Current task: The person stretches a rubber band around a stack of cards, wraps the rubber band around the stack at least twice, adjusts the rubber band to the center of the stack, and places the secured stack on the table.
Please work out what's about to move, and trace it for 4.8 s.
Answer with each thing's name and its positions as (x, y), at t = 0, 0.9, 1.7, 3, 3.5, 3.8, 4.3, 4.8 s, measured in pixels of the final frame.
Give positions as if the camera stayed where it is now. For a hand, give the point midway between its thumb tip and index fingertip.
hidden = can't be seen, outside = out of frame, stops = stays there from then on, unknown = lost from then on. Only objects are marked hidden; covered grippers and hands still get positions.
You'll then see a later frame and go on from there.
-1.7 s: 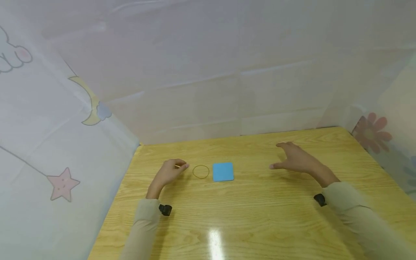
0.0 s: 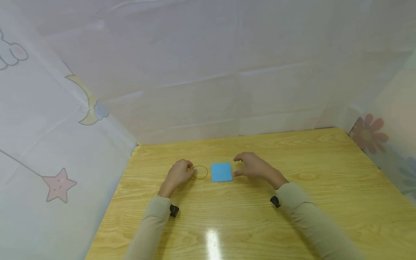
right hand: (238, 168) (229, 169) (229, 170) (230, 170) (230, 168) (231, 165) (232, 165) (235, 168)

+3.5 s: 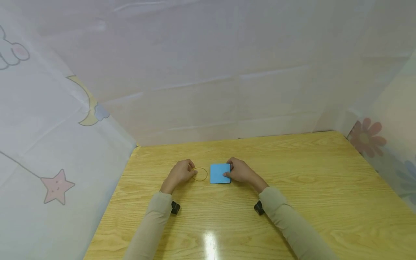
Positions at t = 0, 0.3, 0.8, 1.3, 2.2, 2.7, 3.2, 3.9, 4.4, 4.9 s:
stack of blue cards: (220, 173) (220, 173) (219, 173) (221, 174) (229, 175) (232, 175) (232, 175) (230, 176) (227, 176) (228, 173)
thin brown rubber band: (200, 174) (200, 174) (200, 174) (200, 174) (201, 171) (211, 167) (212, 167) (219, 165) (220, 167) (223, 167)
left hand: (200, 171) (200, 171) (200, 172) (199, 174) (198, 170) (212, 163) (217, 164) (222, 161) (224, 166) (224, 172)
right hand: (230, 170) (231, 167) (232, 167) (234, 170) (244, 170) (248, 171) (247, 172) (245, 173) (241, 173) (243, 170)

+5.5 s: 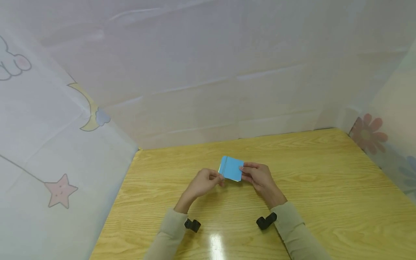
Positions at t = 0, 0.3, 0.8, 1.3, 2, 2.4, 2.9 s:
thin brown rubber band: (224, 167) (226, 167) (228, 167) (230, 166) (233, 164) stops
left hand: (228, 180) (230, 182) (234, 185) (243, 188) (246, 189) (246, 185) (234, 175)

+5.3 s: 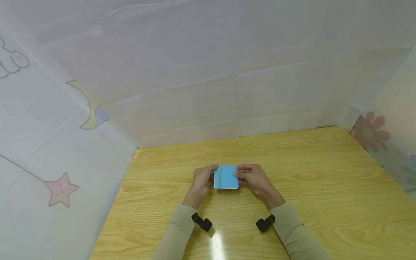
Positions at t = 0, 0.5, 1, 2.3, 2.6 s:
left hand: (224, 167) (223, 167) (223, 174) (224, 178) (225, 177)

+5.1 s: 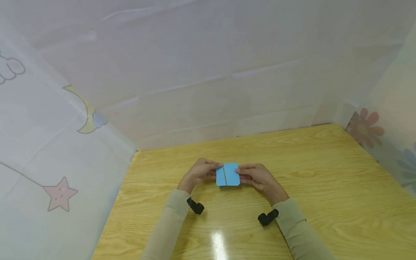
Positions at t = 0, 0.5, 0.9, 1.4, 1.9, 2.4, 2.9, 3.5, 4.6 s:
stack of blue cards: (228, 174) (230, 172) (230, 172) (230, 175) (231, 179) (232, 179) (229, 178) (233, 186) (231, 185)
thin brown rubber band: (225, 175) (227, 172) (228, 172) (227, 175) (229, 179) (229, 179) (227, 179) (231, 186) (231, 185)
left hand: (227, 166) (225, 171) (225, 171) (225, 175) (227, 178) (227, 178) (224, 178) (227, 184) (226, 182)
right hand: (240, 171) (243, 169) (244, 169) (243, 168) (233, 167) (229, 169) (231, 168) (233, 176) (239, 177)

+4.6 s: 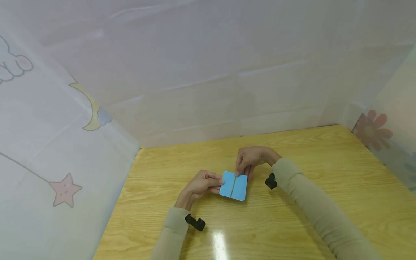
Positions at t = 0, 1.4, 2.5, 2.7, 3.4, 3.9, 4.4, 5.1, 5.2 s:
stack of blue cards: (233, 186) (227, 177) (233, 170) (233, 170) (234, 171) (234, 174) (235, 176) stops
thin brown rubber band: (233, 186) (227, 177) (234, 170) (234, 170) (235, 171) (235, 174) (235, 176) stops
left hand: (229, 182) (221, 177) (235, 183) (238, 184) (233, 181) (226, 174) (228, 175) stops
right hand: (242, 177) (241, 175) (248, 170) (248, 170) (250, 170) (250, 173) stops

